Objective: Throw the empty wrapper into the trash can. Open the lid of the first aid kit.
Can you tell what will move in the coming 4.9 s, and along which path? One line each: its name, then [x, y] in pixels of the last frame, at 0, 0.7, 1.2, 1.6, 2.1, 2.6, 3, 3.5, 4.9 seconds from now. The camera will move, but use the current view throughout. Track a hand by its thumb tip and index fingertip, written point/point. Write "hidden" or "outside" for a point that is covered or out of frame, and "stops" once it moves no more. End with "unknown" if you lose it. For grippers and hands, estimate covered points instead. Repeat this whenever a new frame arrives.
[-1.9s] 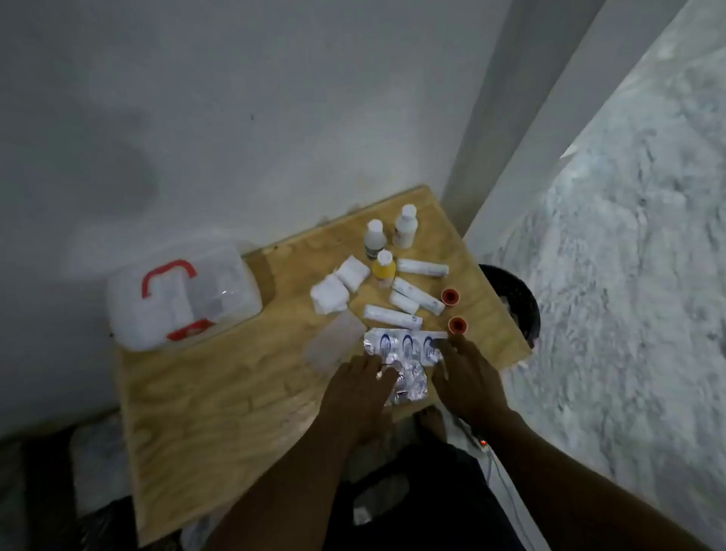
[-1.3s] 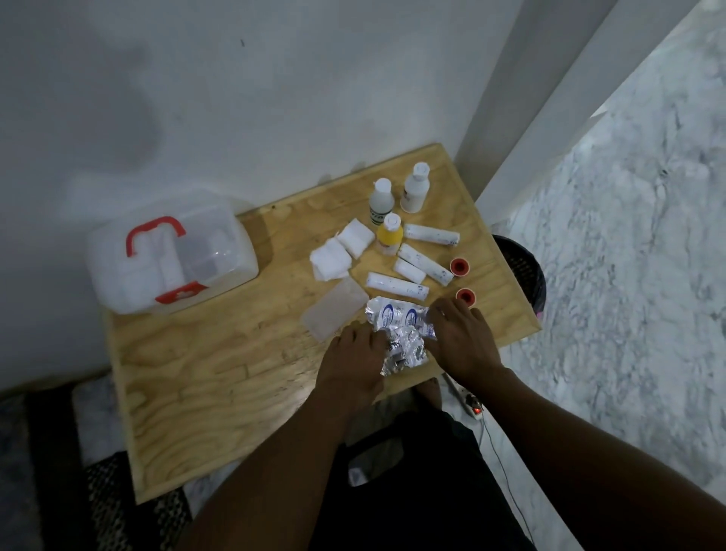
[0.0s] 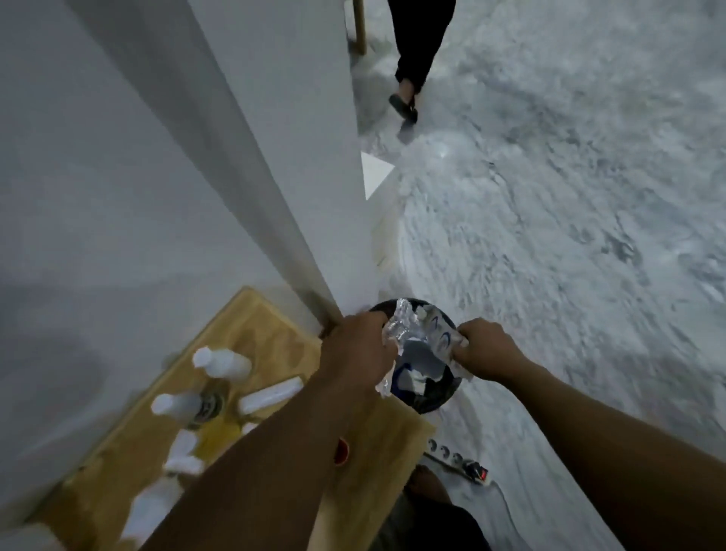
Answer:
crumpled silver foil wrapper: [396, 335] [411, 335] hidden hidden hidden hidden hidden hidden hidden
silver wrapper with blue print: [444, 337] [431, 363] hidden hidden hidden hidden hidden hidden hidden
left hand: [395, 334]/[390, 333] [407, 354]/[403, 349] [402, 342]/[394, 323] [242, 309]/[230, 269] outside outside outside outside outside
right hand: [462, 344]/[474, 351] [430, 361]/[437, 364] [434, 341]/[436, 344] [286, 272]/[284, 275] outside outside outside outside outside

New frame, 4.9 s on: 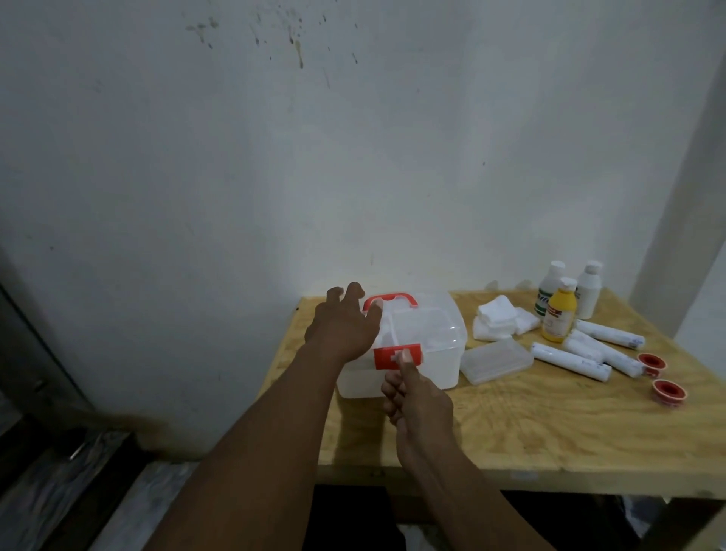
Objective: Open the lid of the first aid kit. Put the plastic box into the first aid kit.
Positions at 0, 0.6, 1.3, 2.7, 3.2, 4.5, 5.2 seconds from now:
flat translucent plastic box: [496, 361] [496, 361] [496, 361] [496, 361] [496, 361] [475, 267] hidden
left hand: [377, 300]/[360, 291] [368, 292]/[365, 291] [348, 249]/[341, 278] [337, 291]/[329, 304] [332, 321]/[330, 337] [326, 315]/[323, 325] [325, 314]/[324, 328]
right hand: [401, 351]/[393, 366] [407, 333]/[395, 350] [436, 196]/[432, 231] [434, 293]/[445, 308] [457, 315]/[455, 323] [466, 249]/[485, 244] [408, 347]/[412, 334]

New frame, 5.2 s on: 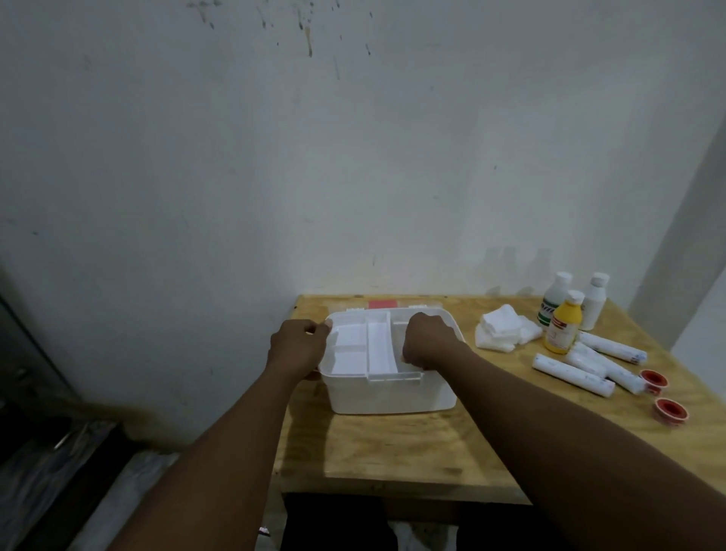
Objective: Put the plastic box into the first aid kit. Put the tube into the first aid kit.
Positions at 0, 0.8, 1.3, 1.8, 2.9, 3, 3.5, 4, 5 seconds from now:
short white tube: [585, 365] [585, 365] [585, 365] hidden [442, 319] [426, 334] [421, 358] stops
left hand: [328, 318]/[326, 332] [328, 318]/[327, 333] [330, 319]/[328, 336] [350, 316]/[348, 334] [367, 314]/[365, 332] [367, 314]/[366, 333] [369, 314]/[367, 332] [366, 310]/[359, 324] [661, 383]/[662, 375]
right hand: [411, 355]/[415, 341] [395, 295]/[381, 351] [393, 302]/[391, 340] [557, 335]/[566, 331] [446, 302]/[444, 306] [428, 315]/[429, 317] [419, 339]/[415, 339] [447, 313]/[445, 314] [668, 415]/[665, 403]

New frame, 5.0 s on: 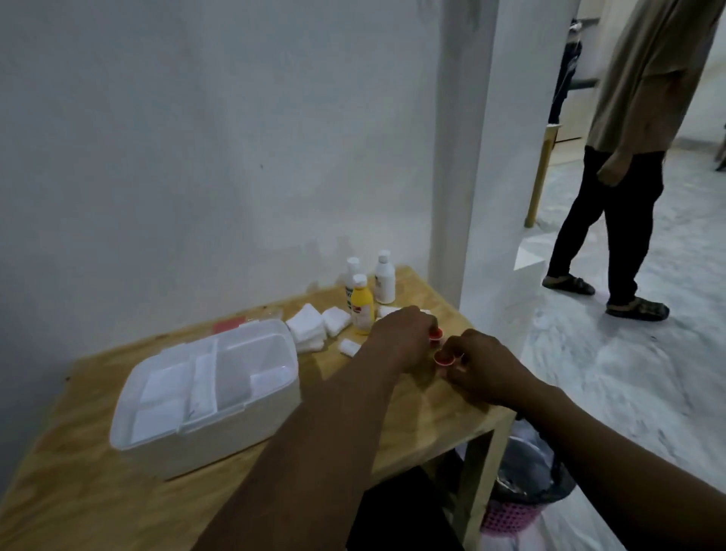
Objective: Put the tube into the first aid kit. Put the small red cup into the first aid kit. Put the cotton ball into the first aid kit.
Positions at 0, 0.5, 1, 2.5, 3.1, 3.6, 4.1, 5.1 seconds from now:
small red cup: [434, 335] [442, 332] [379, 271] [195, 348] [195, 358] hidden hidden hidden
small red cup: [445, 360] [448, 359] [399, 292] [207, 373] [215, 371] stops
white cotton pad: [304, 323] [304, 323] [304, 323] [304, 323] [304, 323] [304, 323] [311, 319] [293, 270]
white cotton pad: [310, 342] [310, 342] [310, 342] [310, 342] [310, 342] [310, 342] [314, 337] [303, 298]
left hand: [432, 338]/[434, 330] [440, 333]/[436, 327] [384, 272]/[378, 271] [200, 351]/[199, 343] [197, 341]/[202, 339] [298, 319]/[300, 304] [305, 326]/[297, 314] [286, 281]/[295, 276]
right hand: [440, 365]/[439, 354] [444, 363]/[449, 359] [395, 297]/[402, 299] [206, 368]/[203, 365] [246, 328]/[241, 324] [331, 329]/[336, 326] [325, 333]/[324, 337] [312, 306]/[314, 288]

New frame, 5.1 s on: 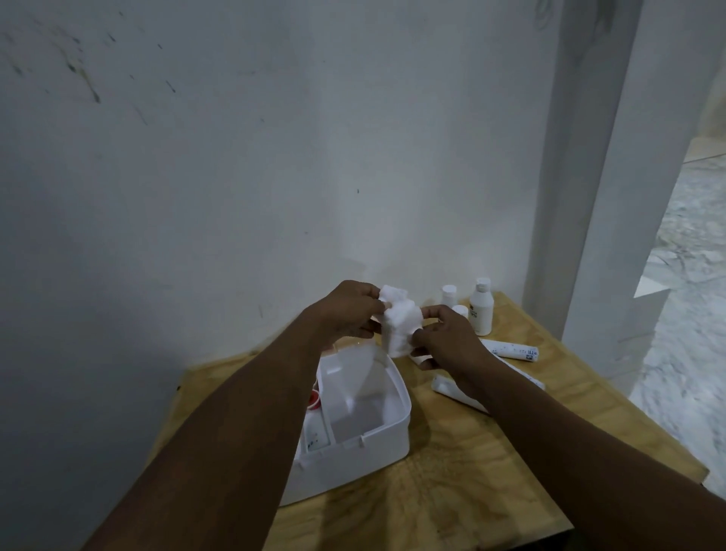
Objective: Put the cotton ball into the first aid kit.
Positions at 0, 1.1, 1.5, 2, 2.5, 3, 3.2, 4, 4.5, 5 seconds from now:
white cotton pad: [392, 300] [333, 310] [293, 320] [242, 339] [260, 361] [268, 379] [269, 381] [268, 391] [272, 392] [271, 397]
white cotton pad: [402, 329] [382, 331] [351, 340] [281, 392] [275, 438] [278, 435] stops
left hand: [384, 310]/[391, 305] [325, 320]/[329, 308] [291, 322]/[297, 315] [239, 332]/[247, 333] [256, 352]/[257, 354] [267, 371]/[266, 370] [266, 375]/[266, 376] [272, 385]/[263, 379] [275, 367]/[267, 359] [283, 378]/[278, 369]
right hand: [412, 340]/[413, 319] [386, 329]/[380, 312] [350, 343]/[352, 323] [279, 391]/[286, 376] [265, 429]/[272, 417] [279, 418]/[279, 411] [278, 418]/[278, 410] [276, 419]/[275, 408] [300, 380]/[294, 383] [406, 353]/[420, 364]

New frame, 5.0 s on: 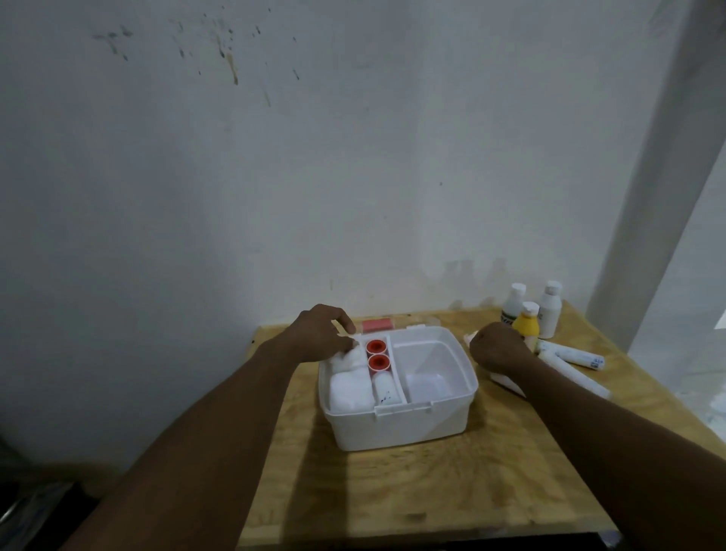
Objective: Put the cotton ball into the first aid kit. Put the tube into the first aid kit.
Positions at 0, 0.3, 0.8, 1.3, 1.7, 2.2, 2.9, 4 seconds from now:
white cotton pad: [472, 340] [470, 341] [397, 315] [345, 387] [338, 394] [335, 392] hidden [347, 377]
long white tube: [508, 384] [508, 384] [508, 384] [508, 384] [508, 384] [508, 384] [508, 384] [534, 311]
long white tube: [575, 375] [575, 375] [575, 375] [575, 375] [575, 375] [575, 375] [575, 375] [575, 321]
left hand: [356, 343]/[351, 335] [357, 340]/[349, 336] [332, 339]/[329, 341] [325, 358]/[325, 355] [327, 356]/[324, 356] [326, 355]/[324, 357] [450, 306]/[455, 306] [537, 341]/[525, 316]
right hand: [468, 342]/[481, 354] [458, 361]/[473, 360] [408, 315]/[411, 295] [362, 378]/[371, 385] [343, 388]/[337, 383] [339, 378]/[348, 375] [553, 291]/[545, 299] [585, 308]/[583, 302]

